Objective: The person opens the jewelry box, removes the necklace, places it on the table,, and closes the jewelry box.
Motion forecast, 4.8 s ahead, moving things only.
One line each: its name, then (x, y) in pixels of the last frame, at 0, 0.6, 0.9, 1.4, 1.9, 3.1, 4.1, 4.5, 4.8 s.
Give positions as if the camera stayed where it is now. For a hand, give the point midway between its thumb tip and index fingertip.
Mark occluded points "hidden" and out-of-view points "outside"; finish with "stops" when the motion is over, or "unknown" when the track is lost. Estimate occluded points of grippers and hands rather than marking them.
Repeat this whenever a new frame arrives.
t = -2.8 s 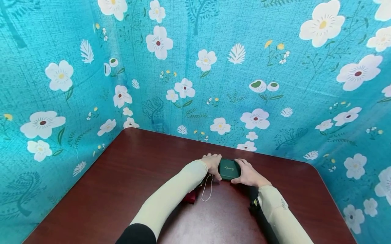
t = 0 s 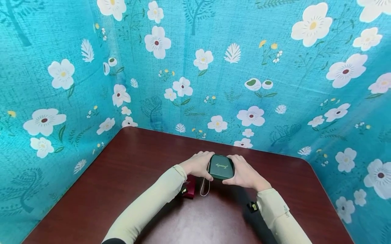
green jewelry box lid: (221, 166) (220, 170) (218, 174) (216, 179) (217, 183) (220, 181) stops
left hand: (218, 168) (215, 171) (211, 175) (211, 180) (212, 184) stops
right hand: (227, 170) (226, 174) (223, 176) (222, 181) (223, 185) (226, 184) stops

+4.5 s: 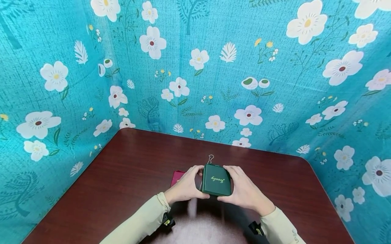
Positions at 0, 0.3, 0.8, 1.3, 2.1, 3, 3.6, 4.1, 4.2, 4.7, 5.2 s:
green jewelry box lid: (217, 180) (217, 180) (219, 181) (220, 179) (234, 183) (252, 190) (256, 194) (258, 198) stops
green jewelry box base: (214, 194) (214, 194) (215, 195) (213, 194) (213, 188) (217, 195) (220, 203) (222, 208) stops
black foam insert: hidden hidden hidden hidden (212, 186) (217, 194) (221, 202) (222, 208) stops
silver pendant necklace: hidden hidden hidden hidden (213, 187) (215, 193) (218, 201) (220, 207) stops
left hand: (212, 182) (212, 183) (213, 182) (212, 182) (211, 186) (215, 193) (217, 201) (218, 207) stops
right hand: (223, 182) (224, 183) (225, 183) (225, 181) (239, 185) (258, 193) (261, 197) (264, 199) stops

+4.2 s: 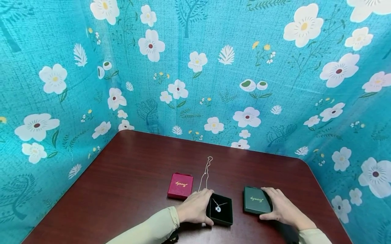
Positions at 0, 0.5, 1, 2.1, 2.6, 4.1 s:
right hand: (262, 201) (263, 202) (263, 204) (253, 200) (235, 201) (228, 206)

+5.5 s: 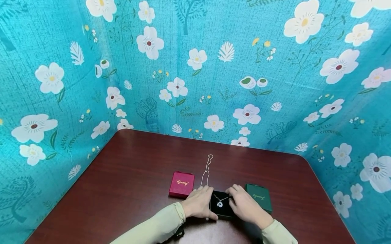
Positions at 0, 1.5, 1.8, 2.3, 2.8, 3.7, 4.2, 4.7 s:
left hand: (218, 206) (219, 203) stops
right hand: (231, 197) (231, 196) (231, 196) (231, 197) (233, 197) (236, 195) stops

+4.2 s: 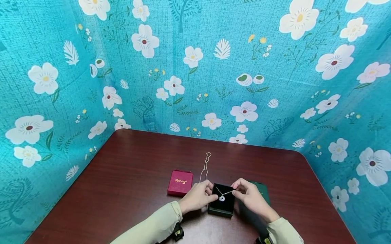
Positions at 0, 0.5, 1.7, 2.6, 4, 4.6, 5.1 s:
green jewelry box base: (221, 207) (221, 208) (222, 209) (221, 210) (220, 213) (216, 213) (214, 213)
silver pendant necklace: (222, 198) (223, 197) (224, 196) (224, 196) (227, 190) (227, 186) (225, 184)
right hand: (236, 191) (233, 191) (229, 193) (229, 194) (235, 185) stops

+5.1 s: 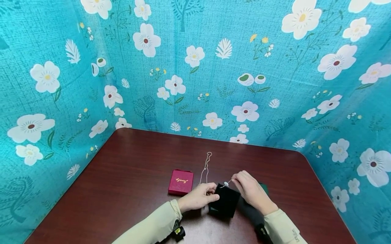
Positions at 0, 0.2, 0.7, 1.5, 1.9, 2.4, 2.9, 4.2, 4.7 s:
green jewelry box base: (214, 212) (213, 212) hidden hidden hidden (222, 207) stops
black foam insert: (226, 201) (226, 202) (226, 206) (224, 209) (225, 207) (229, 206) (229, 205) (216, 210) (216, 208)
silver pendant necklace: (226, 184) (226, 185) (225, 187) (227, 186) (228, 183) (230, 181) (233, 179) (237, 178) (237, 178)
right hand: (235, 182) (235, 181) (234, 178) (236, 175) (238, 174) (241, 173) (243, 174) (248, 171) (250, 171)

